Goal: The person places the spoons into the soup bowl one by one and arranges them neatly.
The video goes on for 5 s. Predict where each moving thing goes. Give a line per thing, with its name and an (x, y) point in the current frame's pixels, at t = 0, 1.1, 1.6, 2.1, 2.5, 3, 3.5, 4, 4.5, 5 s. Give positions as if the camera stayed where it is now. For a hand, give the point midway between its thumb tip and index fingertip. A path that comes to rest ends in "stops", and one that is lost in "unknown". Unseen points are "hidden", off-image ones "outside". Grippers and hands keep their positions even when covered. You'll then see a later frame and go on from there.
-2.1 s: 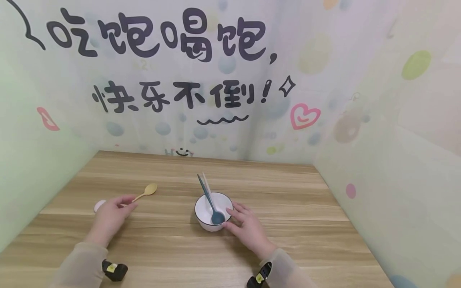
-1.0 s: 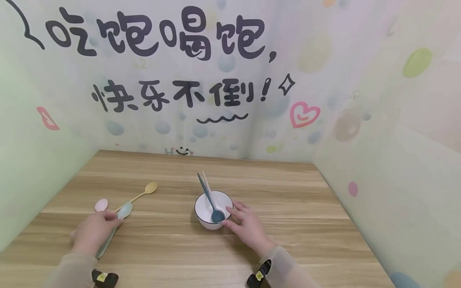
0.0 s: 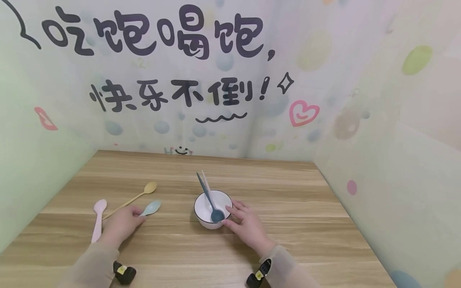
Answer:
light blue plastic spoon: (138, 218) (146, 218) (153, 207) (165, 198) (176, 195) (187, 196) (194, 198) (199, 199) (203, 200) (203, 201)
left hand: (145, 215) (146, 220) (152, 211) (163, 202) (173, 199) (183, 198) (189, 198) (195, 199) (200, 199) (201, 200)

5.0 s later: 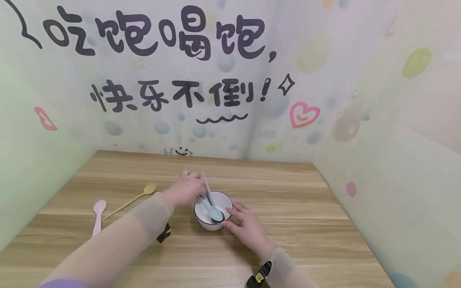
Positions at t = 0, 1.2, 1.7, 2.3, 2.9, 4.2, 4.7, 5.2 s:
left hand: (202, 201) (203, 198) (201, 197) (186, 197) (160, 201) (128, 201) (129, 199) (130, 203)

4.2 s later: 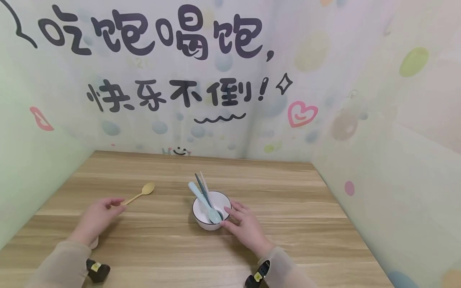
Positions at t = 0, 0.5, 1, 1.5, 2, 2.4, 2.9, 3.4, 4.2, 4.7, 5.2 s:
yellow long-handled spoon: (129, 202) (129, 202) (127, 202) (128, 202) (128, 202) (129, 201) (133, 196) (147, 194) (168, 197) (180, 200) (191, 200)
left hand: (126, 202) (126, 199) (128, 204) (127, 205) (128, 205) (127, 205) (132, 201) (144, 197) (163, 197) (173, 198) (184, 199)

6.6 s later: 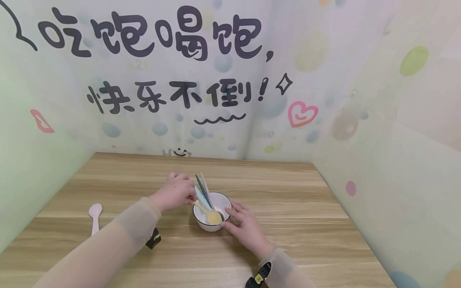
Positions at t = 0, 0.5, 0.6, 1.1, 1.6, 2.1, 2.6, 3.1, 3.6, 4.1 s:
left hand: (193, 204) (194, 204) (194, 204) (195, 204) (194, 203) (193, 200) (190, 196) (181, 192) (161, 193) (143, 195)

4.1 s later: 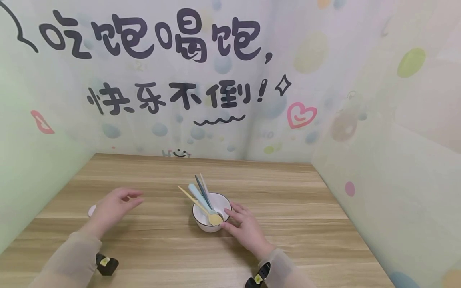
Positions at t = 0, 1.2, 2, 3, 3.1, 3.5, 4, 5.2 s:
pink plastic spoon: (92, 210) (96, 228) hidden (126, 215) (128, 214) (132, 213) (132, 214) (134, 212)
left hand: (143, 195) (97, 222) unknown

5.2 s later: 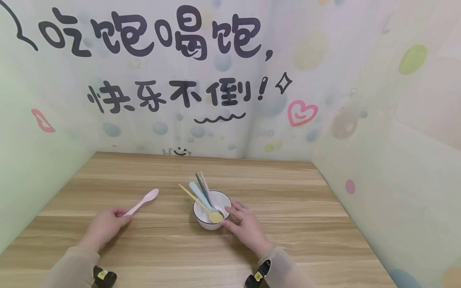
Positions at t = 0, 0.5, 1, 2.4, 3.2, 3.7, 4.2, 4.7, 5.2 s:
pink plastic spoon: (134, 210) (146, 203) (158, 200) (180, 204) (194, 206) (197, 208) stops
left hand: (130, 215) (142, 209) (152, 206) (174, 205) (185, 207) (189, 207) (189, 208) (191, 207) (191, 204)

